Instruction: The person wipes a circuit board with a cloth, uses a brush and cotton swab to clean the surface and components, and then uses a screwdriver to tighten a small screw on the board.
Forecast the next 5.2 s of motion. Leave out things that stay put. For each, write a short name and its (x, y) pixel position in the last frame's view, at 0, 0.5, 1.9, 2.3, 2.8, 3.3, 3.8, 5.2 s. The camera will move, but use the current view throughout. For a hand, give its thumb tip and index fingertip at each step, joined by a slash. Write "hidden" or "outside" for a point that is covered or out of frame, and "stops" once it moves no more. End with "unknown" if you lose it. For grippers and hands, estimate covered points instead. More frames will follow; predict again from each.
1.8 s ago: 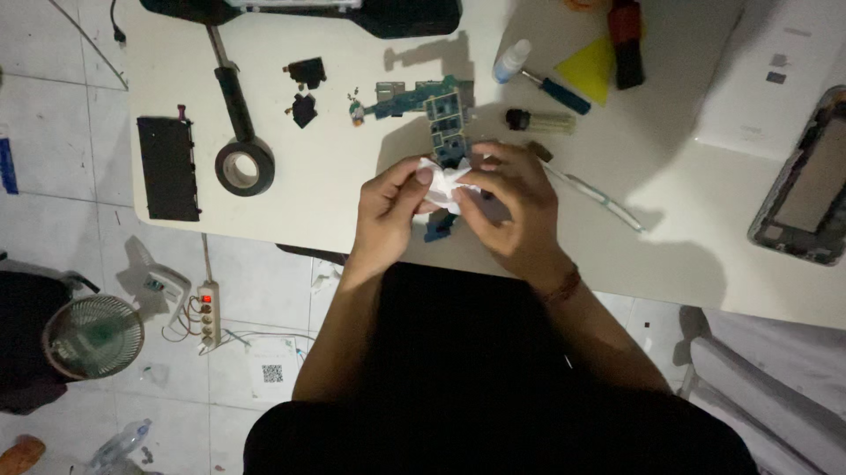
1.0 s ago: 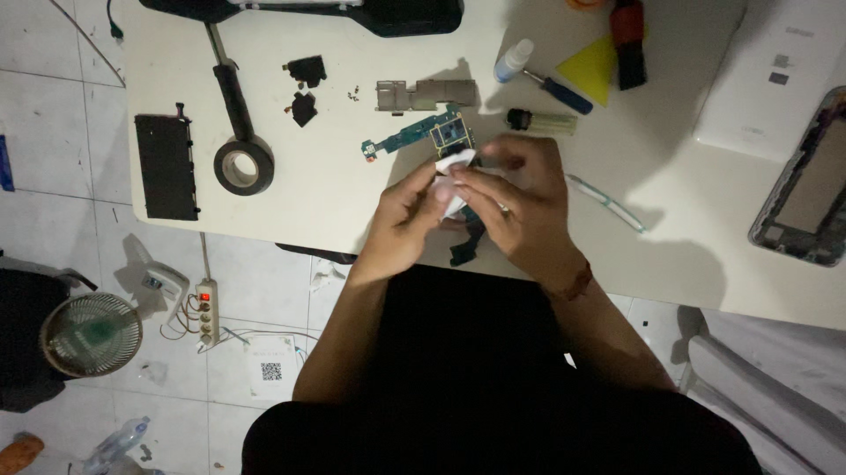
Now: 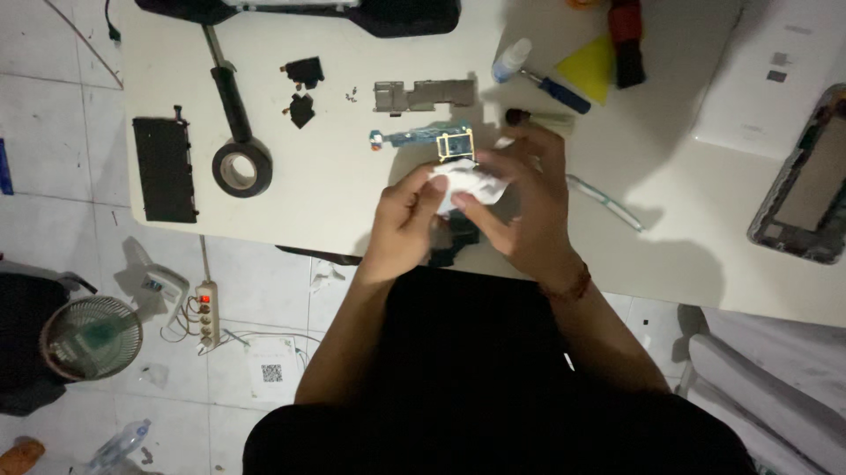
blue-green circuit board: (459, 169) (464, 193) (452, 205) (452, 211) (446, 211) (443, 210) (443, 213) (432, 210)
left hand: (439, 183)/(455, 172) (436, 185)/(460, 168) (452, 193)/(461, 165) (458, 207)/(450, 187) (446, 187)/(446, 189) (443, 182)/(445, 183) (450, 187)/(449, 188) (454, 218)/(455, 191)
right hand: (461, 196)/(483, 154) (468, 188)/(481, 164) (474, 185)/(481, 166) (468, 185)/(474, 164) (466, 195)/(473, 163) (465, 188)/(478, 155) (470, 177)/(479, 163) (472, 179)/(481, 160)

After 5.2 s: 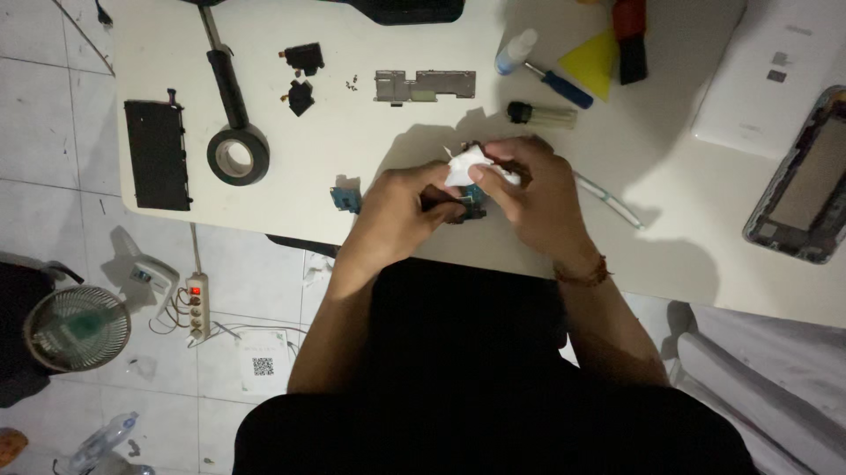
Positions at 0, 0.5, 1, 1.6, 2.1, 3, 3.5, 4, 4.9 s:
crumpled white tissue: (475, 168) (477, 181) (482, 161) (478, 165) (479, 172) (476, 181) (486, 173) (525, 144) (504, 165)
left hand: (458, 211)/(460, 183) (456, 179)/(456, 166) (463, 196)/(458, 162) (468, 178)/(456, 163) (465, 174)/(465, 164) (462, 192)/(463, 170) (467, 193)/(463, 171) (464, 189)/(460, 167) (460, 183)/(452, 162)
right hand: (478, 171)/(486, 152) (470, 183)/(478, 177) (490, 162)/(496, 158) (481, 168)/(484, 156) (481, 173)/(481, 167) (471, 175)/(479, 173) (482, 164)/(488, 155) (523, 134)/(523, 127) (509, 156)/(504, 148)

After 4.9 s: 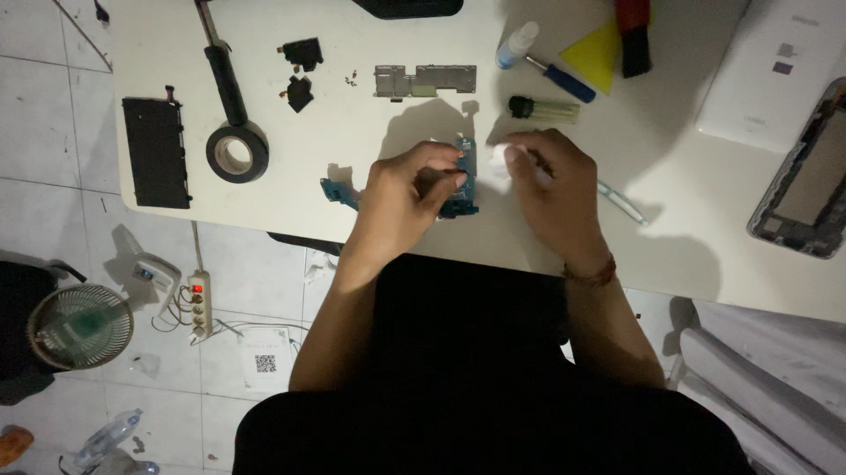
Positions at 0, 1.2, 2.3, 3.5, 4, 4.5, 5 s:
crumpled white tissue: (505, 158) (489, 194) (491, 202) (488, 199) (484, 200) stops
left hand: (461, 177)/(453, 155) (475, 186)/(472, 165) (474, 182)/(478, 167) (468, 167)/(467, 161) stops
right hand: (510, 150)/(505, 142) (475, 176)/(484, 140) (482, 179)/(486, 160) (492, 167)/(492, 154) (489, 169)/(489, 156) (486, 170)/(476, 153) (485, 170)/(476, 157)

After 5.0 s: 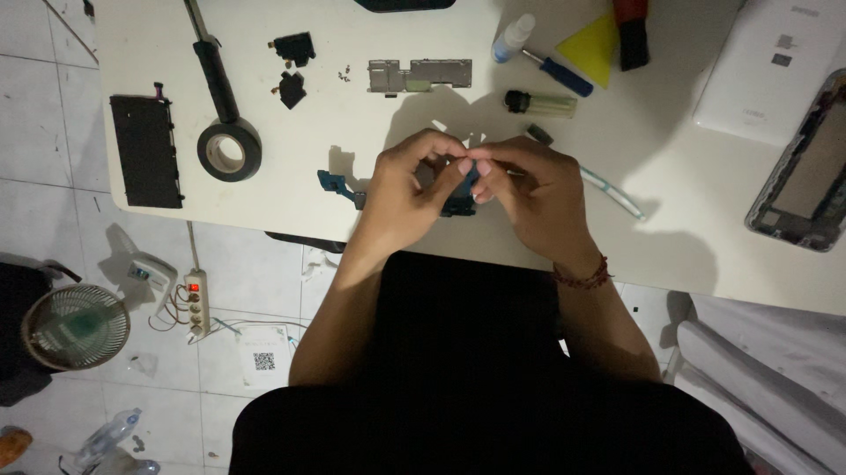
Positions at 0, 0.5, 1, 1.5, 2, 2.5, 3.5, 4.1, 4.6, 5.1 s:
crumpled white tissue: (477, 197) (475, 198) (478, 201) (478, 200) (477, 189) (478, 187) (479, 167) (498, 157) (480, 174) (488, 167)
left hand: (467, 163)/(465, 155) (467, 167)/(467, 158) (468, 172)/(466, 162) (469, 171)/(468, 162) (460, 159)/(457, 152) (460, 165)/(454, 153) (464, 179)/(467, 160) (463, 173)/(458, 155) (460, 166)/(459, 155) (469, 180)/(465, 167)
right hand: (482, 166)/(473, 153) (480, 169)/(474, 151) (481, 166)/(477, 161) (479, 167)/(476, 163) (488, 166)/(488, 146) (491, 172)/(492, 146) (470, 165)/(470, 151) (508, 145)/(507, 134) (479, 165)/(480, 159) (488, 153)/(483, 140)

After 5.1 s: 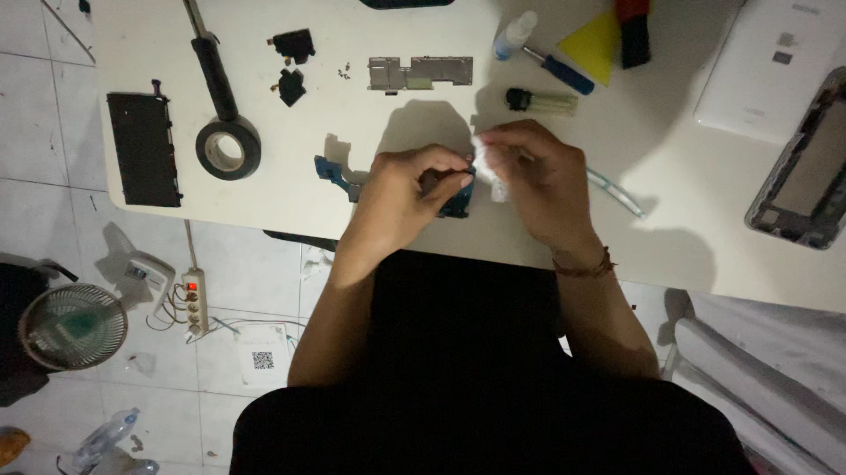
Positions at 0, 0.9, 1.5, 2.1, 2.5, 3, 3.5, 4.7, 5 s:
blue-green circuit board: (440, 199) (444, 199) (448, 204) (445, 199) (448, 191) (449, 185) (456, 189) (454, 184) (451, 170)
crumpled white tissue: (488, 165) (515, 147) (494, 169) (493, 170) (493, 167) (490, 164) (500, 153) (507, 153) (526, 147)
left hand: (469, 178)/(465, 165) (470, 174)/(465, 160) (474, 174)/(470, 160) (463, 164)/(463, 151) (475, 195)/(471, 149) (470, 182)/(453, 133) (471, 194)/(462, 159) (462, 178)/(462, 160) (450, 164)/(443, 150)
right hand: (488, 151)/(484, 138) (529, 127)/(534, 113) (480, 159)/(486, 149) (484, 158)/(495, 147) (486, 153)/(491, 151) (486, 142)/(491, 131) (513, 121)/(511, 109) (485, 149)/(492, 138) (502, 141)/(520, 112)

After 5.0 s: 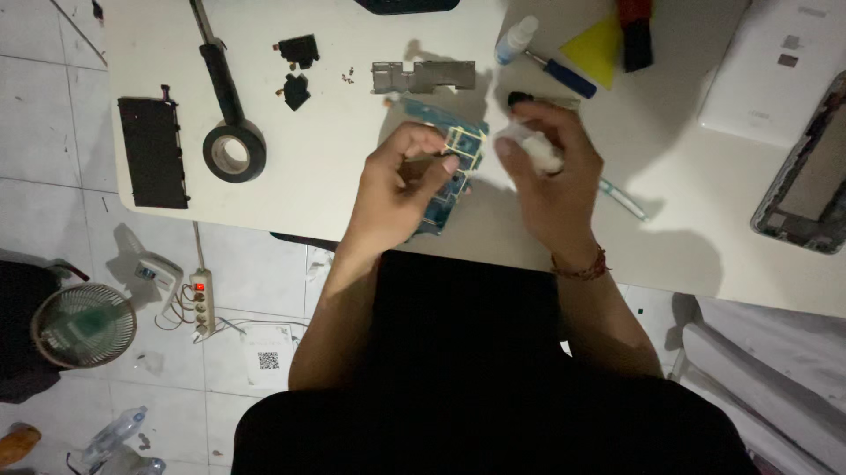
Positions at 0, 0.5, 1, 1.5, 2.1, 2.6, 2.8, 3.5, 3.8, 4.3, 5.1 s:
blue-green circuit board: (452, 172) (411, 149) (393, 147) (378, 159) (448, 176) (413, 175) stops
crumpled white tissue: (527, 149) (514, 165) (643, 118) stops
metal shield plate: (423, 77) (423, 77) (423, 77) (423, 77) (423, 77) (423, 77) (423, 77) (417, 82) (414, 83) (416, 123) (456, 122)
left hand: (451, 166)/(443, 152) (395, 133)/(389, 126) (368, 129)/(407, 100) (325, 153)/(374, 119) (376, 178)/(382, 180) (340, 178)/(332, 174) (343, 175)/(335, 168) (388, 190)/(335, 138) (395, 198)/(341, 131) (389, 182)/(338, 128) (410, 150)/(410, 131)
right hand: (503, 143)/(520, 114) (497, 157)/(494, 144) (654, 137)/(677, 103) (444, 220)/(448, 176) (523, 140)/(531, 117) (487, 138)/(484, 119) (481, 137)/(481, 116) (440, 99)/(452, 61) (444, 99)/(452, 70) (454, 136)/(456, 126) (575, 180)/(594, 159)

